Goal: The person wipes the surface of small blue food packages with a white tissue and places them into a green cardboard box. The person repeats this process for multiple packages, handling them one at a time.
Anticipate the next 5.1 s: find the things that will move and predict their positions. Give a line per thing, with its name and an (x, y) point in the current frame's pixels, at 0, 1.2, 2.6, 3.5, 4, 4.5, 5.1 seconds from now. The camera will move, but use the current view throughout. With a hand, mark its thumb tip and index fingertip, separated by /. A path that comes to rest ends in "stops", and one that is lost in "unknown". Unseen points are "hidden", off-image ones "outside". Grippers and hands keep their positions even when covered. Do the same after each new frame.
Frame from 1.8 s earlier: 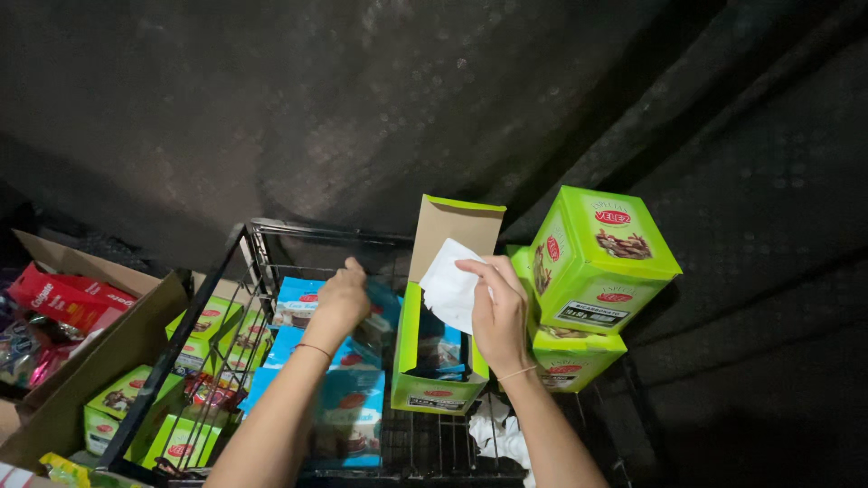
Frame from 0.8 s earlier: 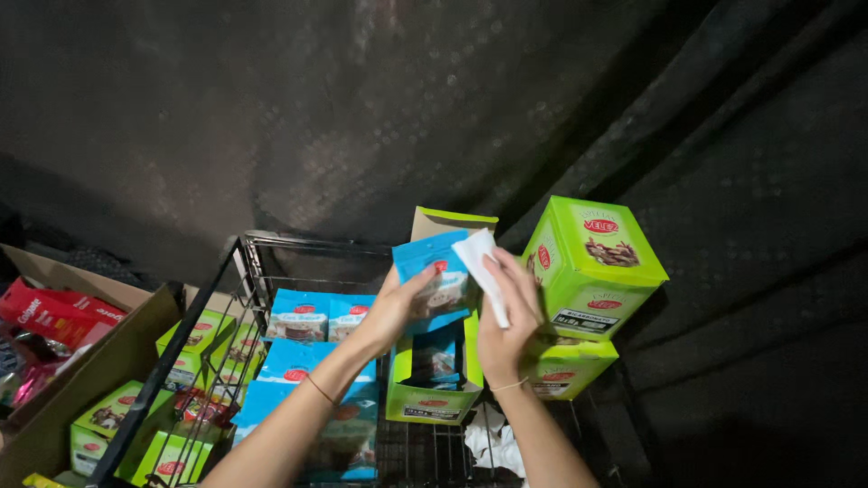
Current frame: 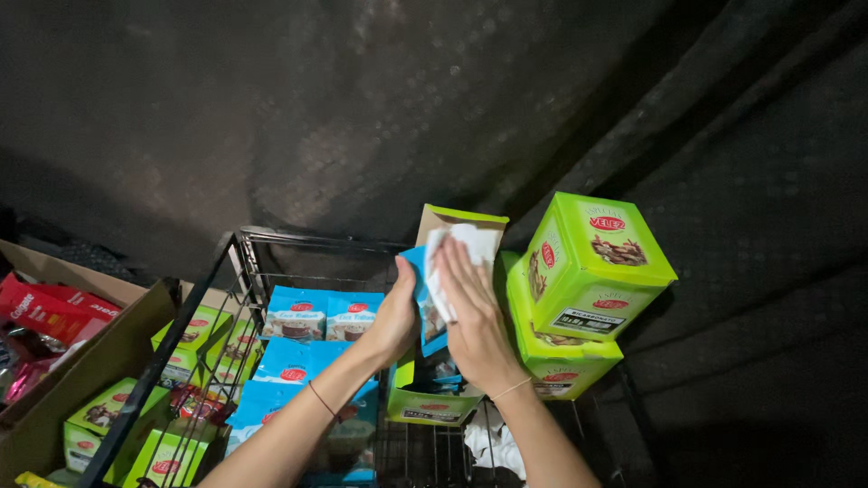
white tissue: (456, 264) (434, 270) (453, 274) (479, 291) (423, 302) (432, 289) (453, 298)
blue food packet: (426, 301) (413, 271) (401, 254) (454, 244) (438, 258) (438, 253) (454, 283)
left hand: (406, 264)/(438, 255) (382, 237)/(405, 246) (360, 235)/(421, 244) (438, 274)/(430, 228) (383, 262)/(439, 293) (371, 253)/(420, 218) (424, 254)/(450, 234)
right hand: (458, 307)/(439, 258) (457, 315)/(429, 263) (472, 305)/(451, 265) (471, 294)/(479, 262) (418, 346)/(409, 290) (396, 373)/(413, 278) (411, 331)/(440, 270)

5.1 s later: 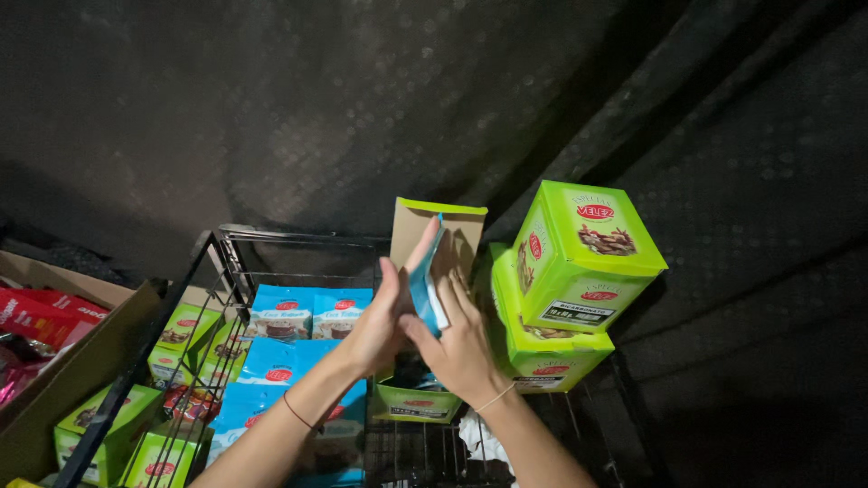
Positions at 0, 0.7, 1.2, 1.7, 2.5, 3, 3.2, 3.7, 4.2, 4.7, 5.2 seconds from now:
white tissue: (438, 291) (514, 281) (441, 311) (453, 303) (445, 310) (439, 305) (433, 297) (457, 286) (478, 250) (414, 269) (429, 259)
blue food packet: (425, 279) (452, 306) (413, 347) (419, 367) stops
blue food packet: (334, 436) (334, 436) (334, 436) (334, 436) (334, 436) (330, 311) (367, 337) (406, 305) (407, 279) (415, 283) (405, 286)
left hand: (401, 248)/(432, 226) (423, 269)/(425, 241) (383, 252)/(388, 235) (389, 263)/(394, 252) (368, 345)/(367, 347) (339, 296)/(354, 293) (382, 276)/(392, 266) (408, 261)/(393, 227) (387, 230)/(410, 237) (363, 248)/(424, 241) (369, 249)/(411, 225)
right hand: (396, 327)/(425, 263) (481, 280)/(486, 253) (424, 330)/(414, 300) (433, 299)/(435, 286) (435, 288)/(437, 278) (454, 279)/(450, 265) (452, 283)/(443, 269) (410, 308)/(421, 289) (494, 269)/(491, 261) (419, 314)/(392, 276) (431, 310)/(410, 262)

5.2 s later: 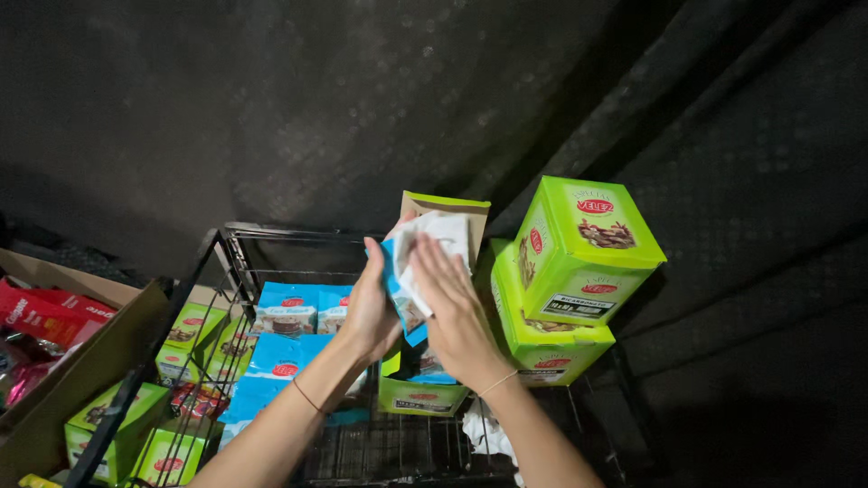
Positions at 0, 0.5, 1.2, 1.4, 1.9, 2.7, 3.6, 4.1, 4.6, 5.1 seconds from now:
white tissue: (431, 255) (425, 252) (392, 304) (387, 307) (400, 306) (465, 280) (403, 270) (425, 261) (450, 241) (388, 279)
blue food packet: (408, 281) (399, 268) (390, 244) (384, 243) (380, 239) (408, 264) (401, 253) (404, 263) (420, 276) (383, 244)
left hand: (372, 245)/(413, 222) (345, 232)/(389, 205) (363, 259)/(400, 267) (356, 259)/(401, 265) (357, 239)/(405, 248) (399, 241)/(407, 260) (361, 257)/(431, 261) (367, 250)/(417, 224) (427, 252)/(436, 252) (338, 236)/(371, 199)
right hand: (434, 305)/(413, 258) (430, 302)/(421, 244) (401, 324)/(371, 307) (411, 328)/(371, 296) (418, 322)/(388, 304) (424, 282)/(435, 265) (387, 347)/(393, 271) (395, 362)/(410, 262) (396, 341)/(445, 242) (383, 382)/(377, 281)

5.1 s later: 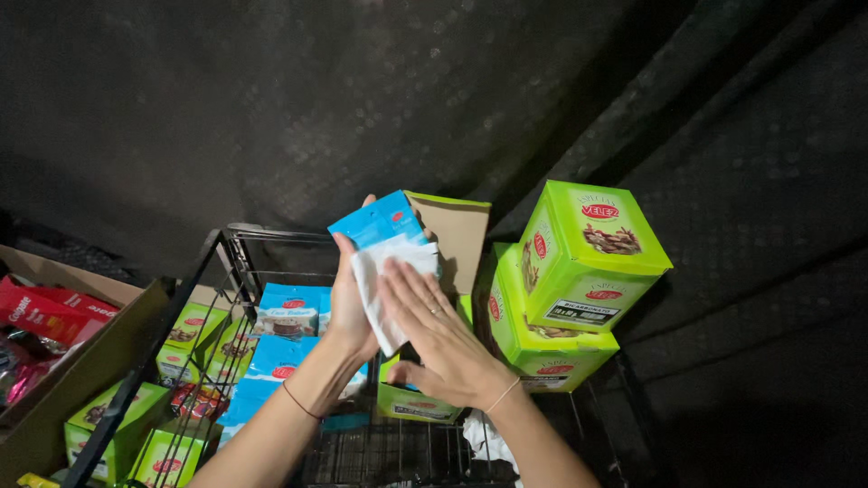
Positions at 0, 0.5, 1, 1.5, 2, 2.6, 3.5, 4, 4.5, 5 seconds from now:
white tissue: (391, 283) (420, 261) (461, 285) (499, 277) (491, 281) (448, 310) (442, 278) (453, 274) (449, 276) (446, 276)
blue food packet: (385, 248) (390, 254) (439, 263) (442, 291) (449, 321) (428, 352) (432, 344) stops
left hand: (340, 239)/(374, 202) (351, 244)/(389, 208) (436, 276)/(422, 218) (439, 288)/(411, 242) (421, 272)/(415, 253) (408, 288)/(425, 272) (392, 274)/(409, 259) (351, 325)/(359, 328) (353, 321)/(357, 328) (335, 296)/(349, 292)
right hand: (384, 388)/(379, 285) (397, 363)/(414, 261) (444, 304)/(430, 308) (459, 278)/(470, 269) (465, 293)/(468, 267) (430, 321)/(420, 300) (453, 281)/(464, 262) (467, 279)/(457, 270) stops

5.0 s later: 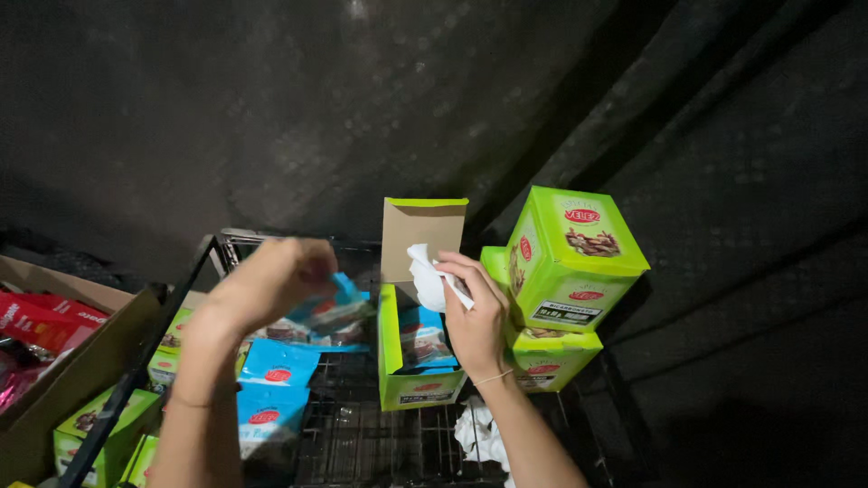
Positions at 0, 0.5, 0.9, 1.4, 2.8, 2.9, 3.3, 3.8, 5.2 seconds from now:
white tissue: (433, 277) (450, 277) (464, 265) (467, 245) (408, 265) (415, 258) (418, 254) (402, 267) (411, 272)
blue food packet: (334, 306) (405, 295) (378, 260) (387, 260) (378, 256) (376, 259) (372, 257) (349, 239) (340, 237)
left hand: (324, 297)/(338, 293) (403, 261)/(408, 247) (387, 241)/(365, 216) (402, 258)/(418, 274) (346, 234)/(421, 232) (365, 244)/(423, 237) (384, 250)/(424, 239) (357, 230)/(400, 219) (331, 227)/(388, 226)
right hand: (449, 281)/(439, 274) (468, 276)/(448, 277) (432, 281)/(447, 258) (449, 257)/(451, 253) (408, 311)/(373, 279) (415, 302)/(389, 262) (402, 302)/(388, 261) (400, 311)/(372, 275) (436, 304)/(396, 297)

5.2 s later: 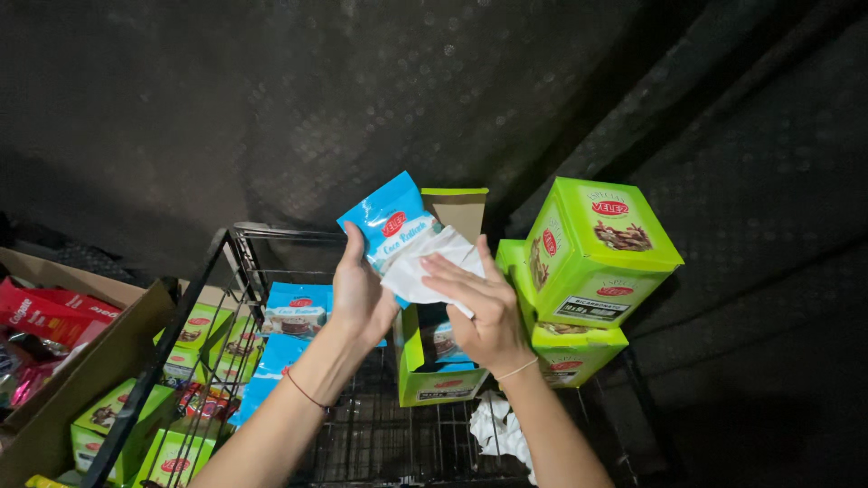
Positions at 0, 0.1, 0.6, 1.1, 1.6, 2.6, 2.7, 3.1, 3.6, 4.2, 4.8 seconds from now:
white tissue: (434, 267) (437, 263) (464, 287) (452, 273) (409, 269) (461, 240) (459, 239) (454, 243) (435, 251) (425, 282) (463, 252)
blue food packet: (395, 237) (394, 236) (418, 253) (417, 246) (403, 246) (429, 271) (427, 273) (415, 266) (402, 252) (387, 237) (393, 244)
left hand: (350, 221)/(408, 219) (349, 217)/(405, 218) (381, 230)/(412, 238) (420, 257)/(388, 215) (339, 237)/(412, 207) (416, 249)/(449, 237) (414, 247)/(449, 234) (382, 241)/(437, 238) (359, 222)/(430, 229) (334, 222)/(409, 211) (337, 214)/(404, 206)
right hand: (459, 300)/(419, 293) (462, 297)/(424, 282) (436, 279)/(435, 252) (445, 293)/(449, 264) (373, 376)/(378, 285) (401, 341)/(450, 237) (399, 347)/(446, 238) (394, 339)/(436, 241) (380, 353)/(409, 253) (422, 313)/(391, 302) (467, 279)/(452, 254)

